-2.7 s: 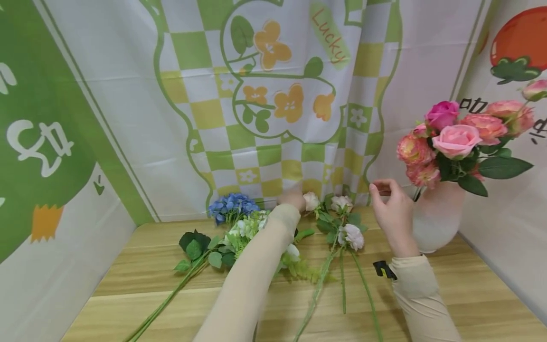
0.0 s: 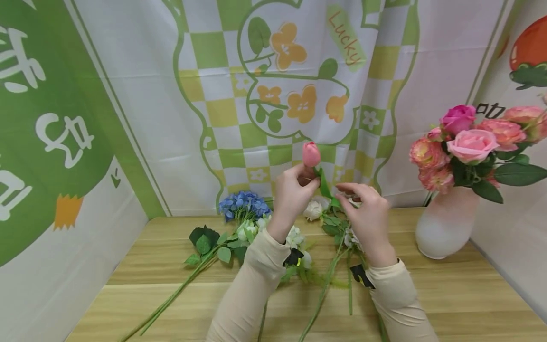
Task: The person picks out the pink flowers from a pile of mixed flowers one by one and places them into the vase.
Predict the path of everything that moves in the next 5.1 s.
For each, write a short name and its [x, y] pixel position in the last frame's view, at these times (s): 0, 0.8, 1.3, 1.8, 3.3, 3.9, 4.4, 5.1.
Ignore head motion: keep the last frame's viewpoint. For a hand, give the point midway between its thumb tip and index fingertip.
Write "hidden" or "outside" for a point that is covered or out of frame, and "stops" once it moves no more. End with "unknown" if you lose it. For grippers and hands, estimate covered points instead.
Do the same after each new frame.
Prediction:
pink tulip: [311, 156] [299, 173] [295, 178] [292, 184] [331, 168] [403, 137] [458, 113] [538, 71]
left hand: [310, 178] [305, 188] [304, 194] [303, 197] [261, 200] [244, 205] [228, 214] [205, 221]
right hand: [327, 190] [328, 191] [322, 199] [310, 208] [339, 192] [397, 165] [435, 148] [489, 116]

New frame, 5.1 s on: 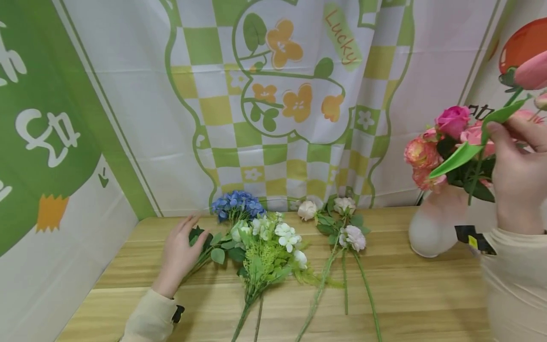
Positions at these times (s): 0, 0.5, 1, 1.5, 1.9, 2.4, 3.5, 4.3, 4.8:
pink tulip: [532, 73] [508, 127] [511, 132] [515, 136] [528, 123] [538, 124] [543, 126] [543, 143] outside
left hand: [198, 222] [181, 226] [168, 231] [162, 233] stops
right hand: [483, 117] [538, 92] unknown

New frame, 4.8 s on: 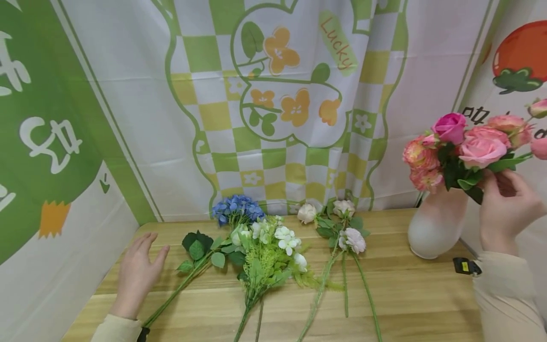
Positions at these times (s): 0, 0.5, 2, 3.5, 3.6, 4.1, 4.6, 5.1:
white flower and green fern bunch: [267, 257] [267, 257] [267, 257] [267, 265] [265, 265] [262, 265] [258, 265] [256, 265]
left hand: [158, 238] [166, 234] [249, 210] [274, 230] [272, 228] [267, 219] [262, 230] [258, 229]
right hand: [479, 164] [483, 172] [377, 186] stops

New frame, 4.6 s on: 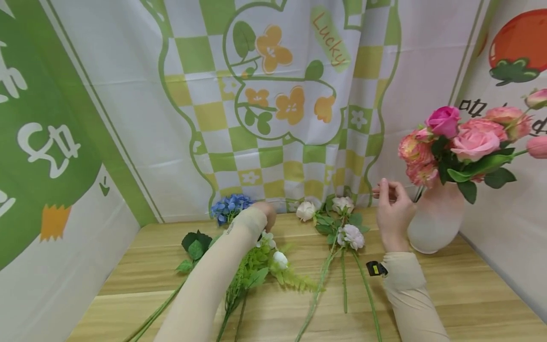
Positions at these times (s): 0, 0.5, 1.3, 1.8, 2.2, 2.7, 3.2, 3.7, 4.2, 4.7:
light pink rose: hidden hidden [278, 223] [279, 205] [281, 198] [283, 175] [281, 163] [277, 160] [274, 164] [275, 156]
white flower and green fern bunch: [257, 263] [255, 263] [254, 261] [258, 253] [260, 245] [267, 232] [273, 234] [267, 249] stops
left hand: [260, 228] [257, 228] [265, 228] [271, 215] [276, 206] [277, 186] [280, 174] [278, 170] stops

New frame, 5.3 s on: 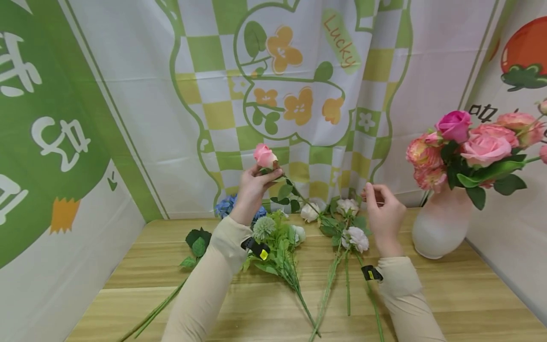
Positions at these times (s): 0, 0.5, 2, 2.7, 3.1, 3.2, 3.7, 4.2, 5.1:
light pink rose: [265, 157] [253, 165] [261, 185] [276, 173] [310, 150] [323, 142] [370, 122] [385, 108] [405, 81]
left hand: [271, 166] [263, 172] [273, 189] [258, 191] [244, 199] [240, 200] [225, 210] [209, 219] [186, 230]
right hand: [357, 187] [325, 191] [296, 208] [307, 200] [329, 189] [335, 185] [369, 172] [391, 158] [415, 133]

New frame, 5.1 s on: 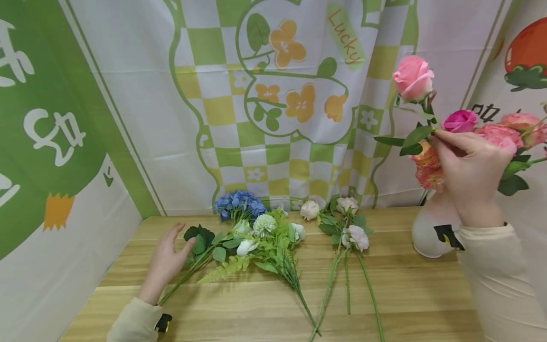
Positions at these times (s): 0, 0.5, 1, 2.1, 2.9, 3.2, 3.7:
light pink rose: [413, 79] [414, 61] [427, 52] [440, 76] [455, 105] [464, 111] hidden
left hand: [185, 228] [173, 235] [162, 240] stops
right hand: [422, 132] [423, 120] [431, 114] [441, 132] [449, 156] [453, 162] unknown

